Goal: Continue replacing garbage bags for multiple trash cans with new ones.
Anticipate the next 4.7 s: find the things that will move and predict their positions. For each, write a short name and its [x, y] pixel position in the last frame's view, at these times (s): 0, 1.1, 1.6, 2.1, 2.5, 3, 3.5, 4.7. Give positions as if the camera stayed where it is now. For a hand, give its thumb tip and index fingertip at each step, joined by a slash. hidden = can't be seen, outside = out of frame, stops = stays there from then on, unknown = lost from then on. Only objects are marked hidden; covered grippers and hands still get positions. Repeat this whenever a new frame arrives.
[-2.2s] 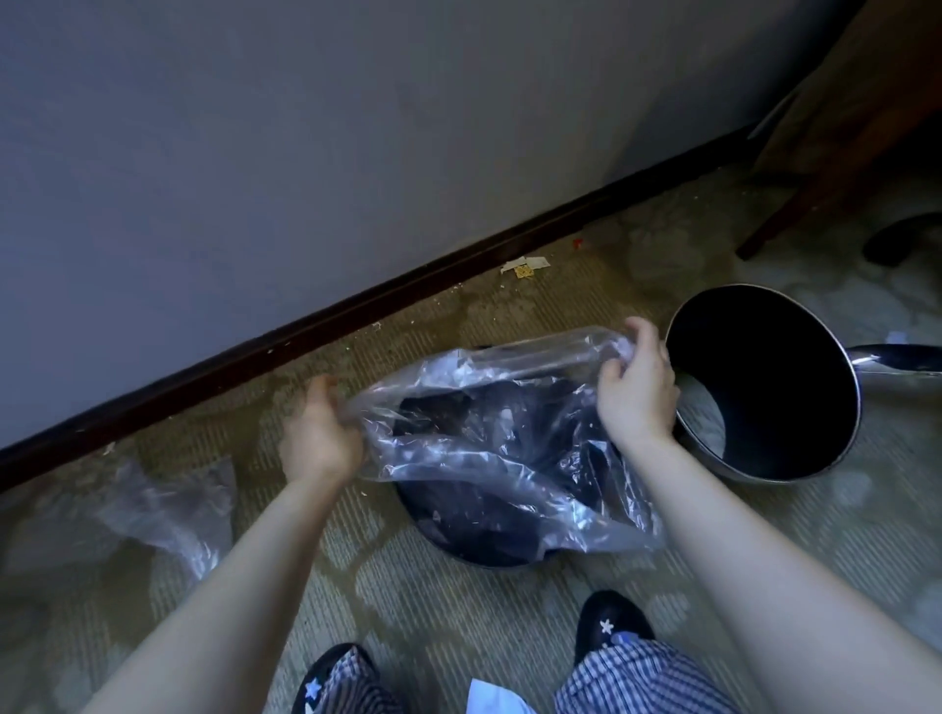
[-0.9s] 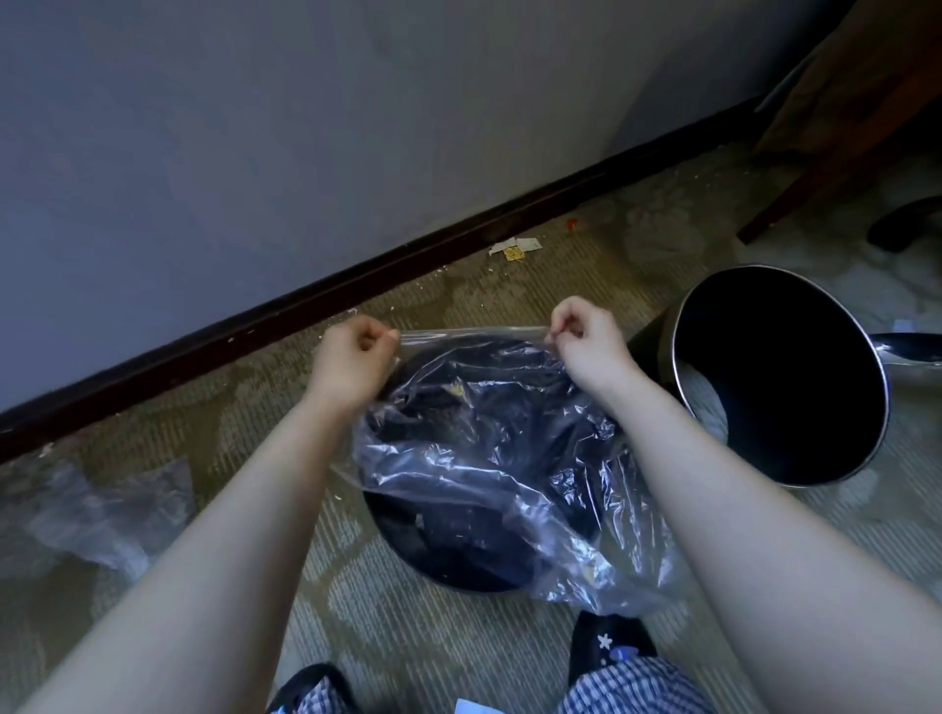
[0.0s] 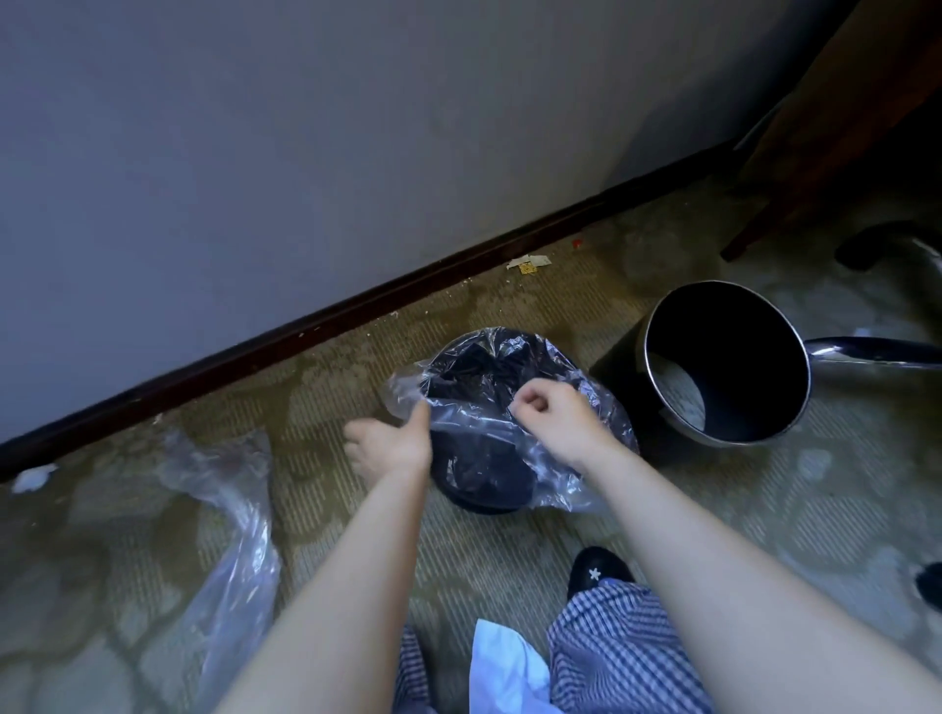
clear plastic garbage bag: [503, 412] [494, 427] [499, 423] [498, 422] [504, 421] [501, 422] [520, 400] [519, 410]
left hand: [421, 404]/[368, 429] [447, 494]/[448, 511] [429, 509]/[449, 506] [385, 463]/[369, 469] [416, 392]/[408, 386] [393, 395]/[395, 403] [413, 380]/[435, 381] [412, 375]/[429, 382]
right hand: [513, 406]/[511, 414] [588, 457]/[606, 443] [597, 492]/[591, 492] [610, 442]/[604, 448] [593, 424]/[590, 417] [611, 383]/[613, 378] [457, 403]/[457, 379] [442, 449]/[444, 470]

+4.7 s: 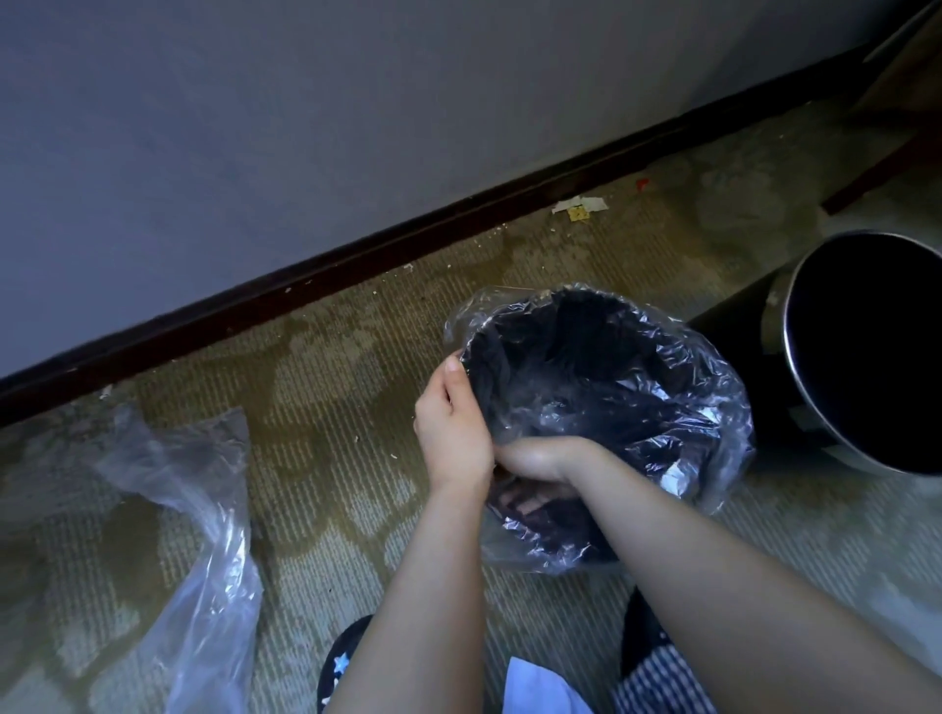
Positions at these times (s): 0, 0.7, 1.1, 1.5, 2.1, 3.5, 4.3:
clear plastic garbage bag: [596, 412] [603, 406] [591, 400] [584, 436] [595, 446] stops
black trash can sleeve with silver rim: [854, 356] [854, 356] [854, 356] [854, 356] [850, 370] hidden [708, 368]
left hand: [444, 357]/[465, 365] [444, 360]/[462, 371] [445, 359]/[452, 353] [496, 389]/[458, 358] [896, 429]/[822, 381] unknown
right hand: [478, 455]/[483, 487] [549, 432]/[543, 431] [552, 425]/[542, 425] [690, 407]/[669, 418] outside unknown

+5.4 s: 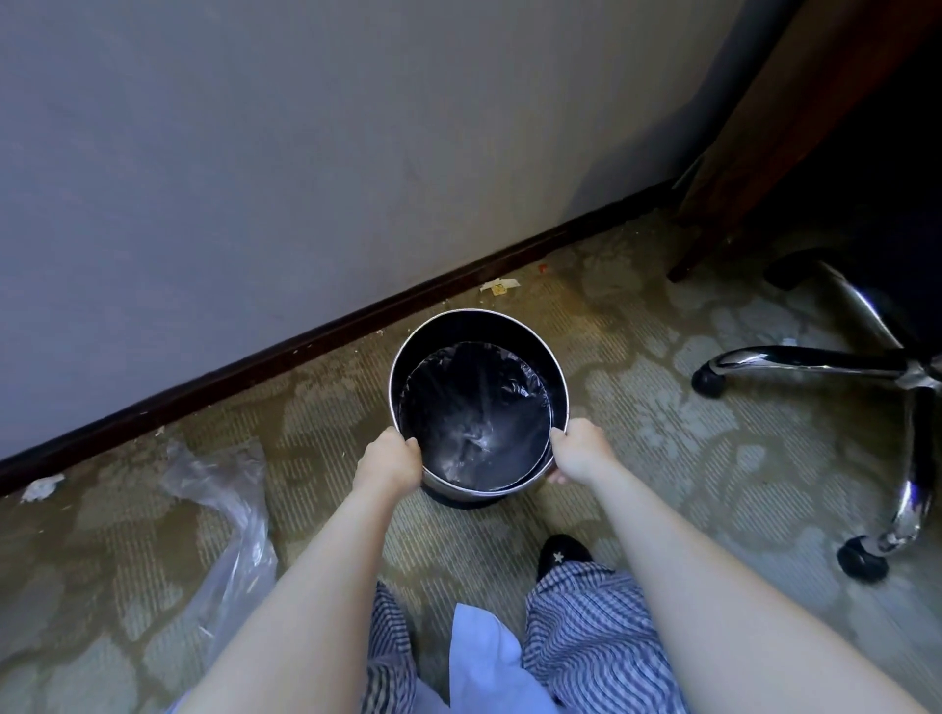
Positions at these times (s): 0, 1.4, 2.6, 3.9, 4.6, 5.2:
black trash can sleeve with silver rim: [478, 403] [477, 437] [434, 453] stops
clear plastic garbage bag: [238, 542] [238, 542] [230, 524] outside hidden hidden
left hand: [405, 439]/[406, 451] [320, 424]/[305, 422] [227, 570]/[220, 570] outside unknown
right hand: [558, 432]/[551, 450] [490, 388]/[497, 400] [253, 547]/[266, 563] outside unknown

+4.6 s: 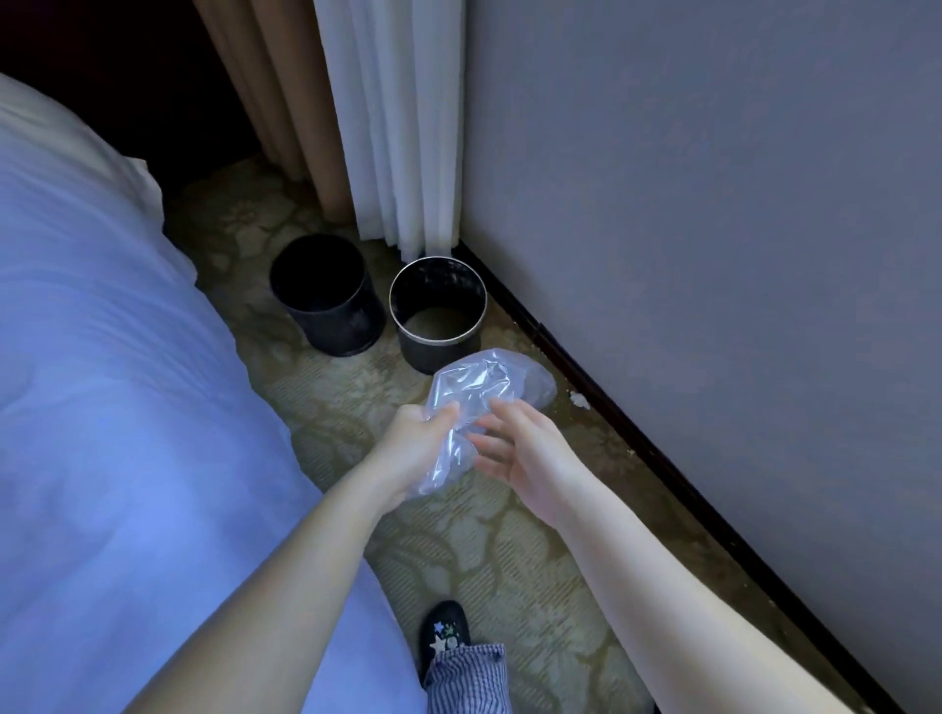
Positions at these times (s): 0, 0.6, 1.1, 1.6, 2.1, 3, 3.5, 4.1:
clear plastic garbage bag: [478, 397] [438, 271] [429, 204] [379, 178] [307, 211] [107, 219] [174, 229] [186, 226]
left hand: [455, 404]/[468, 431] [410, 261]/[418, 268] [390, 175]/[380, 182] [363, 138]/[360, 148] [293, 196]/[285, 213] [123, 197]/[68, 204] [163, 241]/[146, 240] [163, 262]/[134, 245]
right hand: [487, 403]/[476, 410] [452, 257]/[447, 267] [452, 183]/[453, 179] [377, 136]/[366, 129] [269, 196]/[267, 188] [132, 247]/[117, 251] [182, 255]/[160, 245] [202, 242]/[170, 246]

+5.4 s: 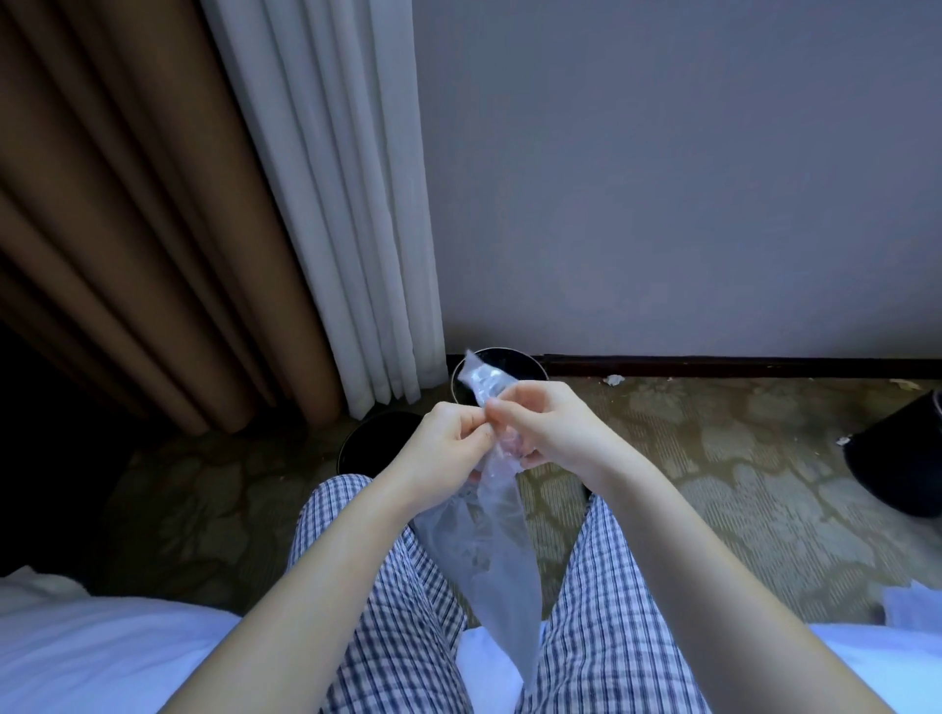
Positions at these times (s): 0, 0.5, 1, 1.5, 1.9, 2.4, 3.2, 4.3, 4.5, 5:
clear plastic garbage bag: [489, 515] [496, 514] [474, 496] [466, 483] [458, 460] [453, 485] [464, 445] [432, 458] [431, 443] [455, 435]
left hand: [502, 417]/[507, 451] [485, 415]/[510, 439] [477, 401]/[487, 419] [457, 401]/[472, 418] [407, 425]/[427, 409] [405, 403]/[422, 417] [326, 394]/[320, 422] [289, 388]/[275, 402] [299, 348]/[308, 360] [372, 356]/[336, 322]
right hand: [484, 401]/[490, 424] [490, 398]/[495, 423] [476, 414]/[489, 434] [502, 400]/[500, 419] [562, 411]/[552, 413] [466, 431]/[450, 460] [619, 416]/[612, 432] [465, 331]/[489, 353] [458, 365]/[466, 322] [421, 303]/[432, 317]

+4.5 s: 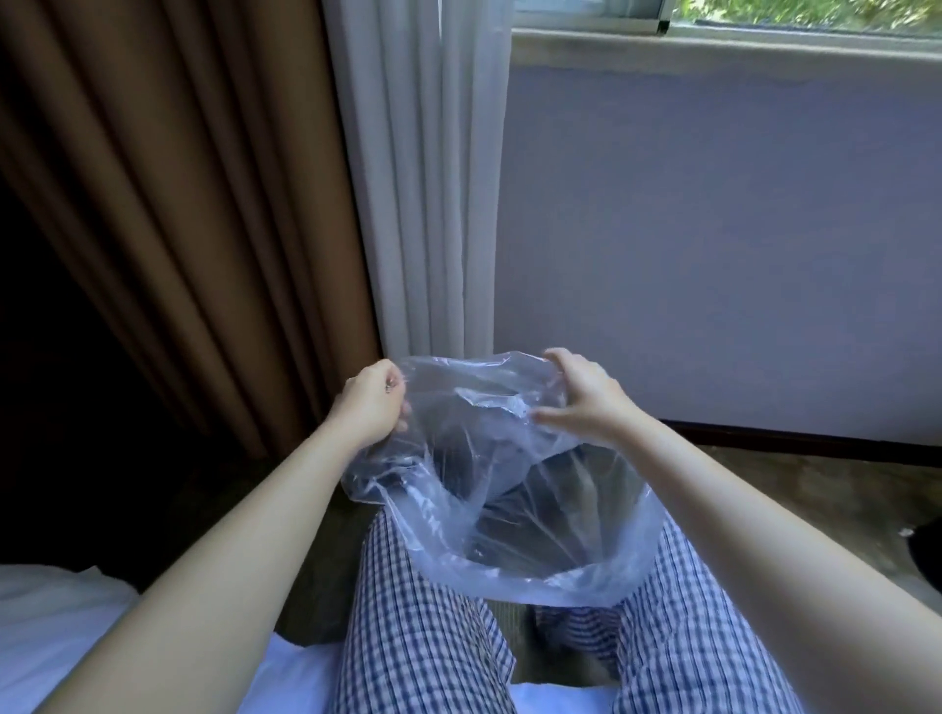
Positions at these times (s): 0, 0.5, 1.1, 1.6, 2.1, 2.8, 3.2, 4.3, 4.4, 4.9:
clear plastic garbage bag: [503, 478] [521, 475] [474, 419] [428, 451] [438, 448] [419, 442] [428, 468] [438, 489] [437, 488] [442, 509]
left hand: [396, 383]/[403, 394] [451, 396]/[421, 363] [393, 373]/[432, 397] [353, 414]/[361, 418] [348, 434]/[342, 444] [350, 407]/[363, 410] [391, 443]/[378, 444] [382, 461]/[357, 453] [389, 446]/[373, 439] [390, 461]/[393, 461]
right hand: [532, 410]/[540, 373] [496, 352]/[506, 366] [530, 363]/[523, 359] [493, 401]/[484, 409] [519, 405]/[520, 416] [473, 409]/[472, 416] [456, 436]/[469, 431] [486, 454]/[494, 435] [468, 445]/[475, 423] [477, 454]/[468, 450]

